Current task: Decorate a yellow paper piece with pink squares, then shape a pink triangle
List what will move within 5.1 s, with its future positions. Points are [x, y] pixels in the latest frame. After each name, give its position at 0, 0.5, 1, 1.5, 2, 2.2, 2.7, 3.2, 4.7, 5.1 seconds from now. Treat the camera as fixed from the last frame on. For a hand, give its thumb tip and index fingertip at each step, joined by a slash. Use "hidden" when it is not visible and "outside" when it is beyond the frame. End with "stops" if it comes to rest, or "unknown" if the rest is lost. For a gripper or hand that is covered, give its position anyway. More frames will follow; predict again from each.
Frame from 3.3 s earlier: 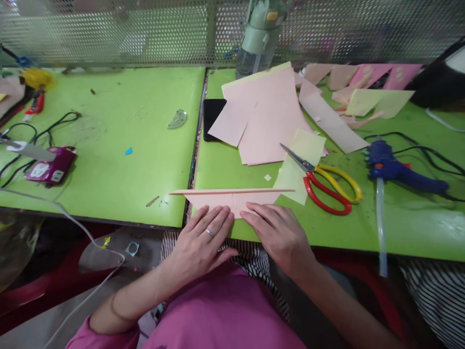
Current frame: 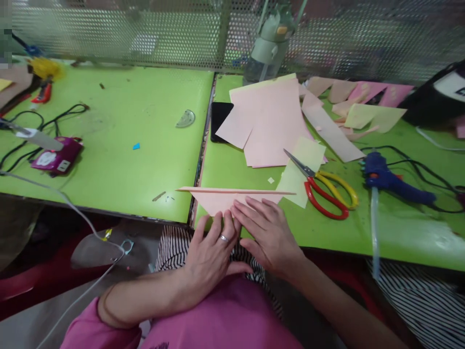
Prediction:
left hand: [254, 269]/[239, 218] [252, 274]/[235, 220] [246, 266]/[226, 215] [264, 269]/[248, 215] [265, 272]/[246, 219] [263, 267]/[247, 219] [215, 202]/[220, 194] [233, 203]/[235, 198] [223, 221]/[226, 214] [222, 218]/[225, 213]
right hand: [242, 240]/[234, 210] [238, 240]/[230, 208] [283, 237]/[253, 204] [250, 244]/[251, 213] [242, 231]/[231, 204] [244, 224]/[231, 203] [258, 202]/[250, 191] [244, 216]/[241, 207] [235, 213]/[230, 210] [234, 215]/[231, 211]

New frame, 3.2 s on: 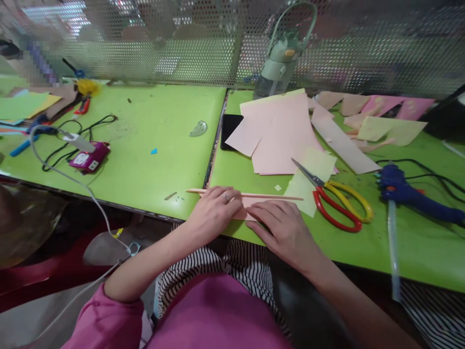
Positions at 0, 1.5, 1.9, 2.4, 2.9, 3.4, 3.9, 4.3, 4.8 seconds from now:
folded pink paper with a pleated edge: [246, 203] [230, 203] stops
left hand: [239, 207]/[241, 203] [229, 223]/[232, 218] [228, 221]/[230, 216] [224, 231]/[228, 217] [226, 235]/[229, 217] [232, 241]/[230, 216] [231, 242]/[227, 219] [228, 239]/[228, 219] [232, 241]/[235, 216]
right hand: [249, 220]/[247, 211] [240, 217]/[236, 214] [239, 218]/[237, 214] [236, 214]/[237, 213] [234, 210]/[236, 212] [235, 209]/[235, 210] [234, 209]/[234, 211] [234, 211]/[234, 213] [238, 210]/[237, 211]

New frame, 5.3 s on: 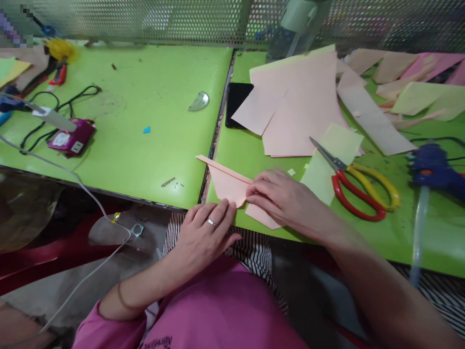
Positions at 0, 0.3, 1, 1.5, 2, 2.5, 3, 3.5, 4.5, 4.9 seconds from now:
folded pink paper with a pleated edge: [238, 188] [237, 190] [236, 189] [237, 190] [234, 190] [232, 190] [233, 187] [240, 188] [242, 186] [252, 190]
left hand: [240, 232]/[235, 204] [238, 233]/[235, 205] [247, 240]/[241, 202] [245, 240]/[233, 203] [242, 237]/[235, 207] [237, 235]/[236, 206] [240, 241]/[236, 203] [243, 244]/[235, 204] [246, 251]/[239, 203] [243, 229]/[237, 203]
right hand: [248, 197]/[248, 197] [246, 195]/[246, 196] [244, 192]/[248, 197] [245, 191]/[248, 197] [242, 204]/[239, 204] [238, 202]/[239, 203] [236, 199]/[243, 199] [247, 193]/[249, 193] [249, 189]/[252, 191] [267, 187]/[260, 184]

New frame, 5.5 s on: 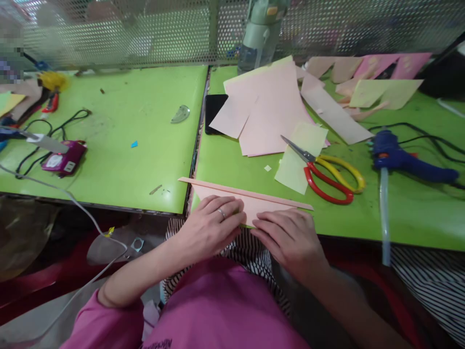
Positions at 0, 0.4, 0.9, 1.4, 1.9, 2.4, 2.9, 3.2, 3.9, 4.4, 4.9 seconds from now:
folded pink paper with a pleated edge: [248, 203] [249, 203] [252, 204] [260, 204] [247, 201] [246, 203] [248, 201] stops
left hand: [241, 226]/[247, 215] [245, 224]/[246, 217] [249, 220]/[247, 215] [256, 213]/[250, 209] [236, 237]/[249, 221] [235, 242]/[249, 223] [237, 241]/[251, 221] [239, 240]/[250, 220] [239, 237]/[251, 218] [243, 238]/[252, 216] [237, 200]/[245, 196]
right hand: [253, 226]/[253, 222] [258, 225]/[257, 223] [254, 228]/[253, 226] [254, 229]/[251, 224] [254, 229]/[250, 223] [256, 229]/[254, 221] [257, 225]/[254, 219] [254, 212]/[256, 216] [258, 215]/[260, 221] [257, 214]/[258, 216] [254, 219]/[251, 216]

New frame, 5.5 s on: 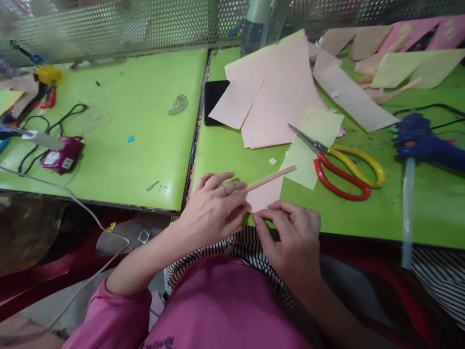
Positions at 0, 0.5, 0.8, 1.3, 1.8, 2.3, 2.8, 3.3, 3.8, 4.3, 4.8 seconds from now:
folded pink paper with a pleated edge: [254, 196] [257, 195] [258, 195] [256, 195] [257, 197] [257, 196] [260, 194] [264, 195] stops
left hand: [245, 206]/[249, 199] [251, 200]/[245, 204] [249, 201]/[245, 204] [247, 201]/[244, 203] [246, 198]/[243, 204] [245, 201]/[243, 205] [249, 197]/[246, 199] [250, 200]/[251, 202] [250, 202]/[253, 207] [251, 202]/[253, 208] [250, 200]/[253, 202]
right hand: [257, 215]/[257, 214] [261, 213]/[264, 215] [261, 212]/[264, 214] [260, 210]/[262, 217] [272, 213]/[274, 211] [276, 220]/[257, 212] [281, 226]/[261, 214] [279, 221]/[264, 217] [282, 217]/[261, 217] [275, 225]/[256, 217] [281, 224]/[268, 212]

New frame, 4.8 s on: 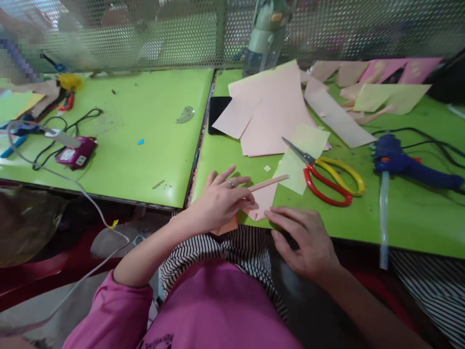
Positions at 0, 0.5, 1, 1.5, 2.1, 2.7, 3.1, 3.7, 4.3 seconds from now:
folded pink paper with a pleated edge: [258, 198] [241, 199] [234, 197] [236, 195] [244, 159] [258, 151] [259, 160] [259, 158] [250, 155]
left hand: [246, 200]/[248, 203] [218, 240]/[216, 199] [216, 192]/[216, 193] [216, 189]/[217, 190] [234, 162]/[229, 176] [257, 164]/[250, 167] [268, 173]/[250, 176] [268, 166]/[249, 172] [255, 143]/[248, 145]
right hand: [273, 223]/[261, 211] [271, 194]/[264, 175] [245, 188]/[246, 188] [246, 187]/[247, 186] [265, 162]/[276, 160] [254, 180]/[255, 188] [271, 169]/[264, 172] [292, 161]/[291, 160] [282, 171]/[263, 177]

